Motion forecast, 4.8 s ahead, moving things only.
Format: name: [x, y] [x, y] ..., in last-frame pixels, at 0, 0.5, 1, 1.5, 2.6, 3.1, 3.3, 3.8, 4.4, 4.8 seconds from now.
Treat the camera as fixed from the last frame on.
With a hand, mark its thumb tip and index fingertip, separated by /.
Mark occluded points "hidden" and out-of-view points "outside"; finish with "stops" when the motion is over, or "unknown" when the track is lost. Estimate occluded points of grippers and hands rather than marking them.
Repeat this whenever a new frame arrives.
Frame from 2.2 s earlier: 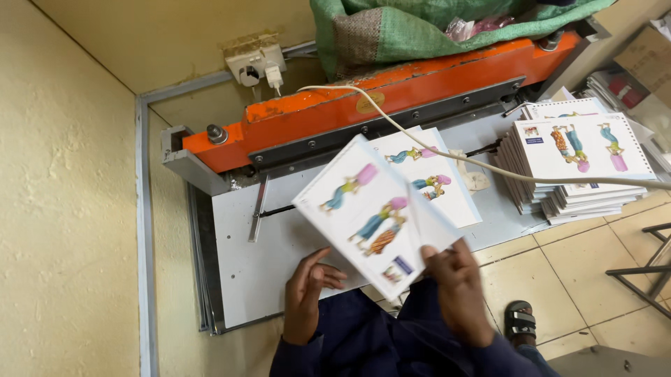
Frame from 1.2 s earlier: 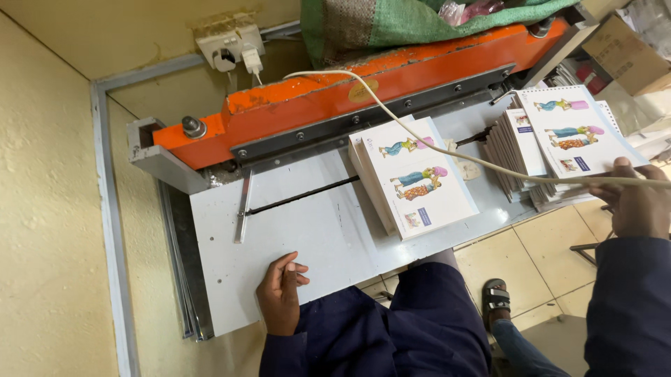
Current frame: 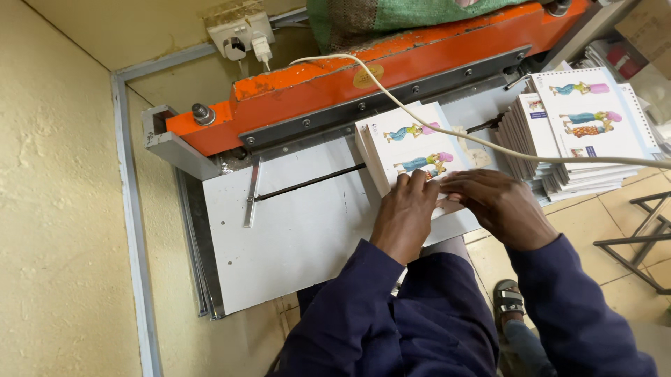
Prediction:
illustrated white calendar booklet: [421, 159] [425, 157] [428, 160] [424, 160] [422, 160] [423, 157] [422, 158] [391, 208] [325, 242] [335, 242]
left hand: [428, 203]/[433, 192] [434, 192]/[427, 182] [436, 204]/[426, 188] [426, 204]/[422, 190] [426, 204]/[421, 192] [427, 208]/[423, 190] [428, 204]/[421, 191] [333, 211]/[332, 201] [280, 262]/[288, 256] [300, 259]/[303, 251]
right hand: [453, 197]/[439, 187] [444, 218]/[447, 189] [455, 214]/[458, 204] [471, 200]/[494, 201] [452, 210]/[450, 203] [457, 197]/[462, 193] [531, 167]/[505, 170] [435, 233]/[421, 213] [330, 245]/[330, 241] [336, 249]/[339, 238]

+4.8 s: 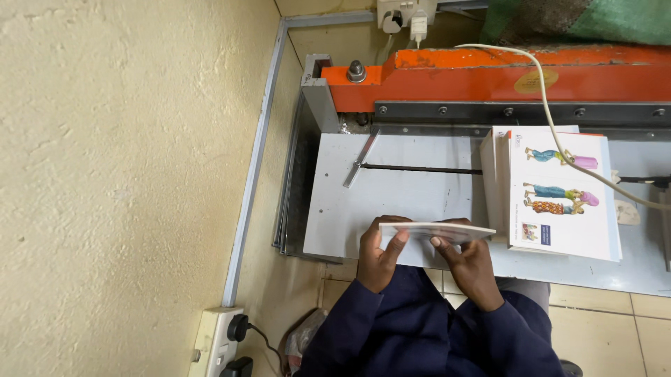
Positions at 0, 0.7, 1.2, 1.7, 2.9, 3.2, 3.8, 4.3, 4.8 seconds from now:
illustrated white calendar booklet: [435, 231] [432, 234] [429, 239] [428, 243] [413, 169] [412, 167] [412, 165] [412, 159] [413, 159]
left hand: [404, 231]/[407, 225] [406, 232]/[403, 232] [408, 234]/[402, 238] [408, 238]/[402, 240] [390, 170]/[384, 175] [380, 191]/[373, 178] [379, 189]/[374, 173] [381, 181]/[373, 166] [381, 181]/[374, 166]
right hand: [432, 239]/[437, 230] [435, 238]/[438, 236] [435, 242]/[437, 237] [437, 245]/[436, 242] [443, 198]/[441, 188] [440, 192]/[439, 184] [441, 190]/[447, 175] [441, 181]/[446, 166] [441, 182]/[446, 166]

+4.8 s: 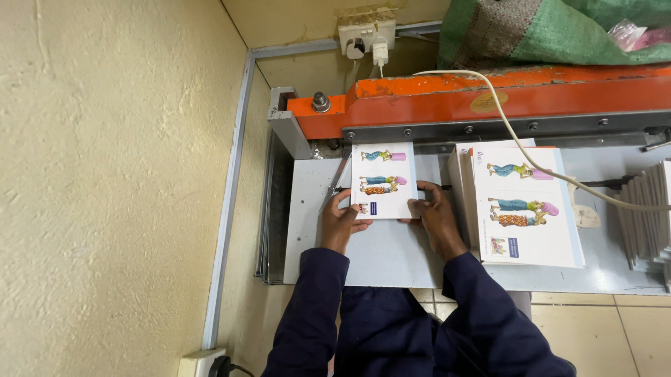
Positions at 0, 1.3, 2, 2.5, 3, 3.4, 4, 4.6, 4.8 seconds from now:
illustrated white calendar booklet: [384, 181] [384, 182] [386, 180] [388, 228] [478, 282] outside outside outside outside
left hand: [355, 205]/[348, 189] [355, 205]/[348, 187] [354, 204]/[348, 186] [359, 247]/[361, 227] [393, 277]/[413, 260] [365, 234]/[374, 224] [368, 236]/[375, 227] [369, 238]/[376, 230] [372, 239]/[378, 231]
right hand: [412, 201]/[416, 185] [411, 201]/[415, 179] [408, 201]/[413, 177] [421, 255]/[425, 224] [504, 296]/[488, 275] outside outside outside outside

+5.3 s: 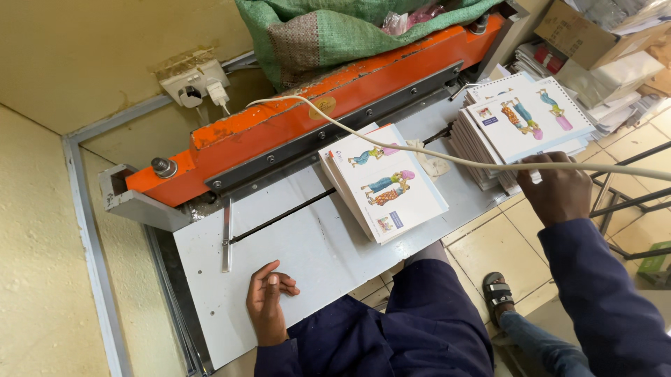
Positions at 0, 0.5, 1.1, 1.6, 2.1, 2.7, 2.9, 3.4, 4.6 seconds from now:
left hand: [273, 276]/[279, 263] [273, 275]/[279, 262] [274, 276]/[280, 263] [274, 276]/[280, 263] [274, 275]/[280, 263] [367, 255]/[373, 244] [408, 237]/[399, 211] [409, 227]/[394, 197] [389, 212]/[389, 199]
right hand: [523, 170]/[526, 162] [529, 169]/[535, 163] [520, 164]/[525, 161] [521, 163]/[528, 159] [521, 161]/[527, 163] [424, 230]/[414, 201] [419, 224]/[415, 211] [416, 215]/[413, 210] [434, 197]/[449, 185]

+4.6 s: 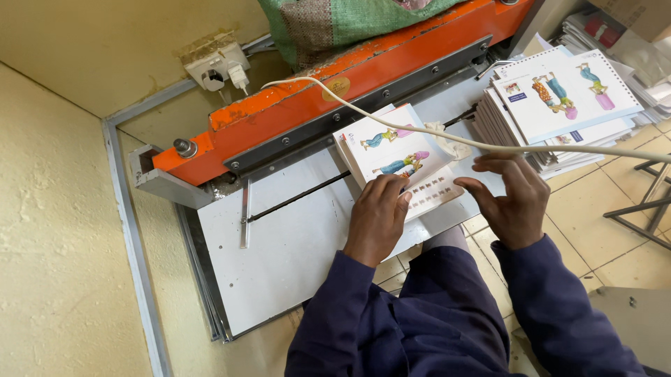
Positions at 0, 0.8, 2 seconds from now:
left hand: [407, 194]/[407, 181] [415, 207]/[408, 188] [419, 213]/[409, 187]
right hand: [456, 180]/[472, 168] [440, 200]/[446, 197] [441, 191]/[447, 191]

